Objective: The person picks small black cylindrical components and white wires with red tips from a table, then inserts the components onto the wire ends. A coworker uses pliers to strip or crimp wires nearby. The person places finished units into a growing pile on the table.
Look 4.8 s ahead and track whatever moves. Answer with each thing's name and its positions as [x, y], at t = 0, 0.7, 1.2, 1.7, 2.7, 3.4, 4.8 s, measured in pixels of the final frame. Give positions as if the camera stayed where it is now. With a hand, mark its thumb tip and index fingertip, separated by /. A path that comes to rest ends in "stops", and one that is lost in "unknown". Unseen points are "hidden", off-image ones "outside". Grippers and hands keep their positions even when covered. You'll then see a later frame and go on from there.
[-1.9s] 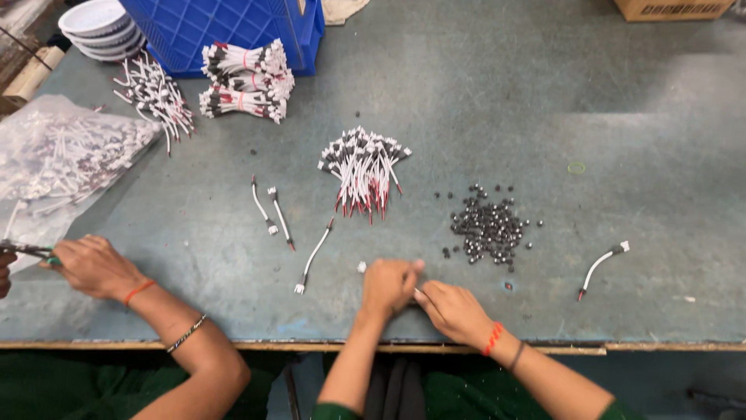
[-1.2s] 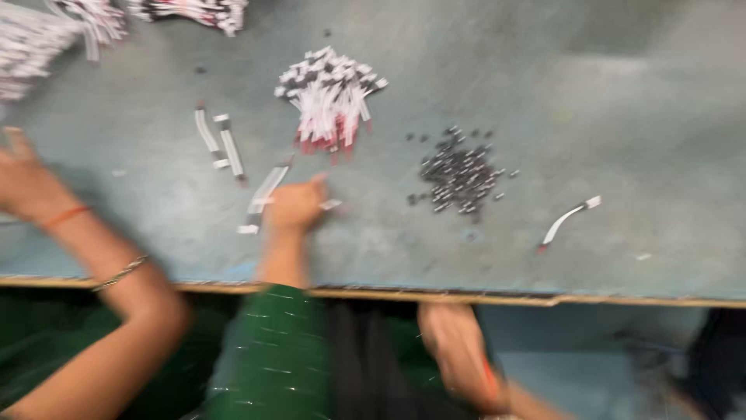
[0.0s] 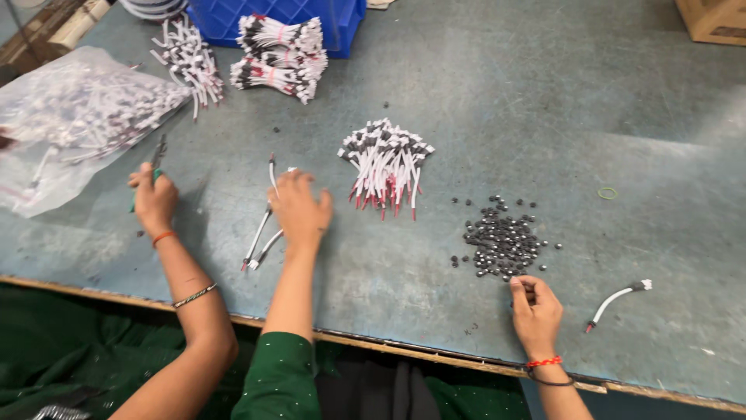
white wire with red tip: [269, 244] [289, 249] [260, 239] [281, 256] [212, 337] outside [470, 329]
white wire with red tip: [288, 187] [319, 222] stops
left hand: [328, 194]/[311, 178] [333, 234]/[326, 231] [328, 229]/[321, 225] [332, 234]/[325, 228] [323, 258]/[317, 250] [346, 281]/[345, 272] [364, 259]/[352, 240]
right hand: [516, 280]/[517, 281] [520, 272]/[524, 274] [523, 269]/[528, 272] [532, 267]/[531, 269] [418, 294]/[422, 294] [421, 313]/[425, 310] [429, 265]/[428, 271]

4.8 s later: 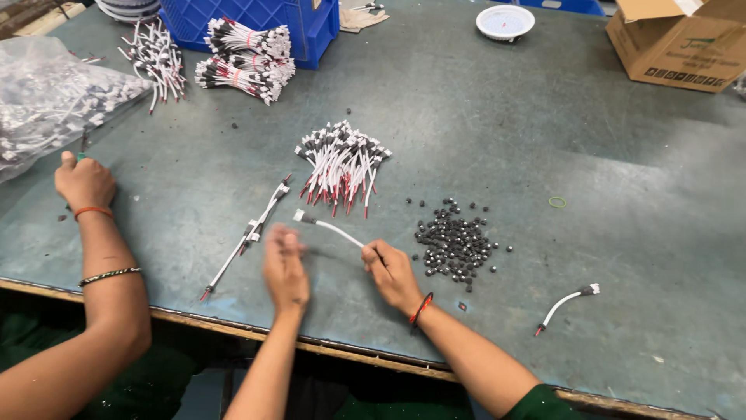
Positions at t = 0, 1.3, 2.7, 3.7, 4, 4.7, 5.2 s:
white wire with red tip: [337, 230] [300, 231] [335, 201] [331, 202] [319, 218] [308, 224] [285, 226]
left hand: [295, 235]/[288, 221] [268, 209]/[294, 203] [320, 173]/[337, 182] [315, 173]/[333, 181] [304, 190]/[322, 195] [291, 197]/[308, 202] [267, 197]/[286, 204]
right hand: [365, 250]/[365, 258] [322, 249]/[329, 253] [359, 224]/[361, 227] [354, 224]/[357, 229] [340, 239]/[344, 242] [325, 244]/[331, 248] [304, 248]/[312, 251]

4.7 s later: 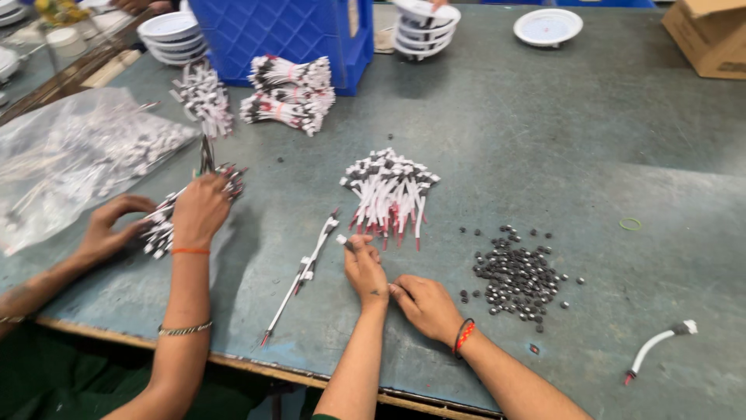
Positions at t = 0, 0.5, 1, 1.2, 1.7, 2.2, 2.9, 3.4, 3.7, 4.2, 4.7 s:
white wire with red tip: [372, 267] [351, 271] [351, 271] [354, 272] [358, 271] [359, 272] [408, 220] [416, 219] [416, 222] [415, 225] [418, 231]
left hand: [353, 240]/[368, 243] [332, 243]/[348, 247] [333, 243]/[350, 247] [336, 243]/[353, 246] [341, 242]/[357, 246] [342, 242]/[358, 245] [397, 195]/[393, 198] [406, 194]/[404, 202] [407, 199]/[399, 200] [406, 201]/[404, 208] [408, 205]/[404, 210]
right hand: [393, 290]/[397, 292] [373, 296]/[380, 297] [375, 296]/[381, 297] [378, 296]/[383, 297] [382, 295]/[388, 296] [383, 294]/[389, 296] [432, 237]/[433, 240] [437, 234]/[439, 240] [438, 238]/[440, 244] [437, 242]/[438, 247] [438, 249]/[438, 253]

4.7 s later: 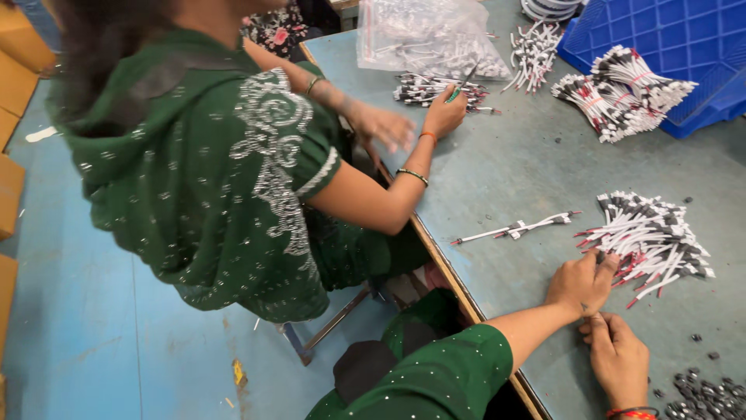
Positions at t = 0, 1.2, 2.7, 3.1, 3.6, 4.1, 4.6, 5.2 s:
white wire with red tip: [594, 286] [585, 290] [553, 253] [551, 271] [514, 244] [527, 246] [539, 248] hidden
left hand: [615, 257]/[600, 259] [603, 259]/[599, 269] [551, 218]/[557, 242] [558, 234]/[562, 262] [528, 202]/[525, 228] [556, 229]/[553, 213] [570, 234]/[570, 220] [517, 181]/[515, 174]
right hand: [596, 317]/[590, 320] [592, 318]/[589, 324] [559, 285]/[560, 295] [553, 308]/[545, 320] outside outside outside outside

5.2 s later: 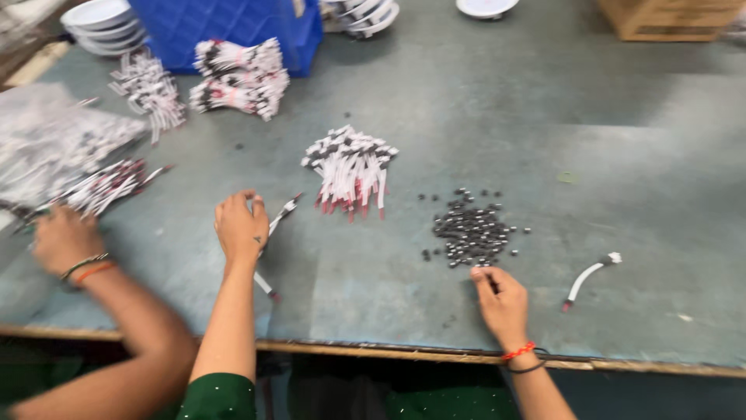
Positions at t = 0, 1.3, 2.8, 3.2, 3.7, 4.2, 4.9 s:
white wire with red tip: hidden [358, 234] [378, 232] [385, 226] [384, 227] [378, 226] [378, 230]
left hand: [258, 200]/[251, 195] [354, 224]/[359, 234] [371, 215]/[369, 231] [373, 210]/[372, 227] [371, 212]/[369, 230] [357, 211]/[361, 223] [360, 214]/[360, 221]
right hand: [476, 272]/[478, 273] [447, 278]/[449, 278] [388, 258]/[390, 255] [391, 255]/[392, 252] stops

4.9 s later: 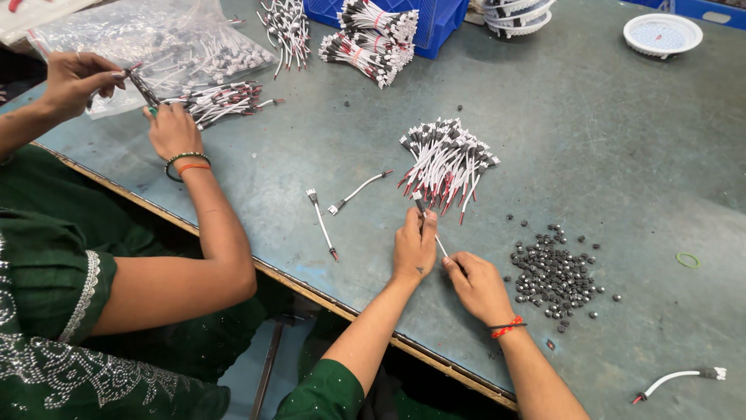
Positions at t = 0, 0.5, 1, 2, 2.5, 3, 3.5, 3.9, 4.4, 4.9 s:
white wire with red tip: [435, 234] [433, 235] [432, 236] [433, 230] [433, 228] [429, 233] [435, 236] [418, 232] [421, 224] [412, 246]
left hand: [432, 213]/[428, 220] [431, 214]/[428, 222] [428, 214]/[426, 224] [441, 225]/[432, 230] [441, 225]/[433, 231] [429, 225]/[428, 214] [446, 214]/[434, 224] [412, 208]/[421, 204] [418, 184]/[423, 209] [409, 202]/[409, 228]
right hand: [448, 262]/[451, 266] [447, 263]/[450, 266] [446, 262]/[450, 268] [446, 259]/[450, 264] [445, 260]/[448, 265] [445, 260]/[446, 265] [455, 254]/[457, 268] [436, 267]/[440, 270] [435, 250]/[437, 264] [429, 267]/[433, 275]

